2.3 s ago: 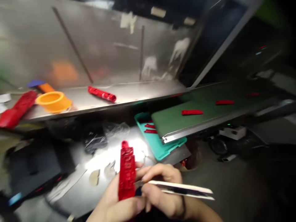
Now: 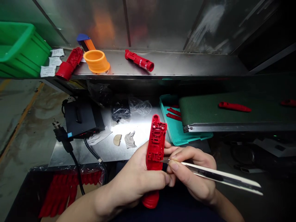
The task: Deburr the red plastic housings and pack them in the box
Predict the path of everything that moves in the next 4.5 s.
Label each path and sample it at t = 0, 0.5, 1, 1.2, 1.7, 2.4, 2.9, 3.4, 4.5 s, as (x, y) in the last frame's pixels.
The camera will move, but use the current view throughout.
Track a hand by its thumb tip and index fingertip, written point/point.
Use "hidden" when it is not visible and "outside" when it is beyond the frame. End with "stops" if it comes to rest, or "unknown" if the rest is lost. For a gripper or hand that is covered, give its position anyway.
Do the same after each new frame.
red plastic housing: (154, 160) (156, 145) (158, 133) (152, 135) (143, 138) (126, 145) (122, 155) (124, 156) (125, 152)
white and black craft knife: (215, 176) (199, 182) (185, 188) (184, 190) (177, 191) (208, 189) (206, 188) (207, 188) (209, 186)

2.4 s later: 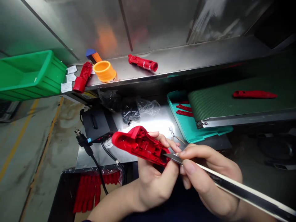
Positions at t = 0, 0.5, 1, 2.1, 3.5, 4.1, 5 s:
red plastic housing: (141, 147) (138, 157) (140, 157) (141, 154) (172, 141) (152, 155) (107, 176)
white and black craft knife: (234, 189) (233, 188) (233, 188) (235, 185) (160, 136) stops
left hand: (178, 156)/(162, 138) (180, 161)/(168, 141) (179, 162)/(172, 141) (181, 161)/(169, 141) (179, 136)/(171, 129) (165, 145)/(158, 139) (119, 174)/(114, 164)
right hand: (183, 163)/(180, 158) (184, 165)/(180, 165) (184, 164)/(178, 164) (180, 164)/(177, 166) (163, 137)/(163, 133) (176, 148)/(173, 146) (154, 156)/(156, 156)

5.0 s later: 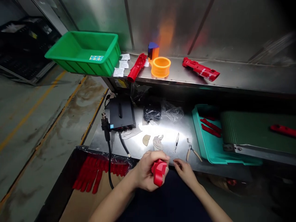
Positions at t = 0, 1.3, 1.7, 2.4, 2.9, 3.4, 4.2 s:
red plastic housing: (159, 171) (147, 173) (171, 183) (229, 218) outside outside (207, 177)
small white wipe: (189, 141) (190, 139) (194, 147) (229, 199) (231, 199) (232, 212) (220, 172)
left hand: (168, 173)/(171, 162) (160, 169)/(158, 170) (181, 180)/(179, 180) (248, 221)/(231, 210) (240, 219)/(236, 220) outside/(226, 221) (224, 187)/(212, 181)
right hand: (172, 161)/(173, 162) (189, 134)/(191, 134) (197, 144)/(192, 139) outside/(273, 213) (266, 220)/(274, 215) outside (257, 194)/(266, 187)

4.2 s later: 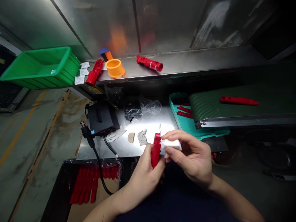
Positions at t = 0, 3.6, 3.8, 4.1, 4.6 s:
red plastic housing: (156, 151) (144, 135) (123, 133) (103, 135) (63, 161)
small white wipe: (170, 146) (172, 119) (172, 119) (172, 119) hidden
left hand: (165, 155)/(162, 153) (144, 137)/(146, 125) (123, 137)/(125, 123) (103, 136)/(106, 125) (58, 158)/(66, 152)

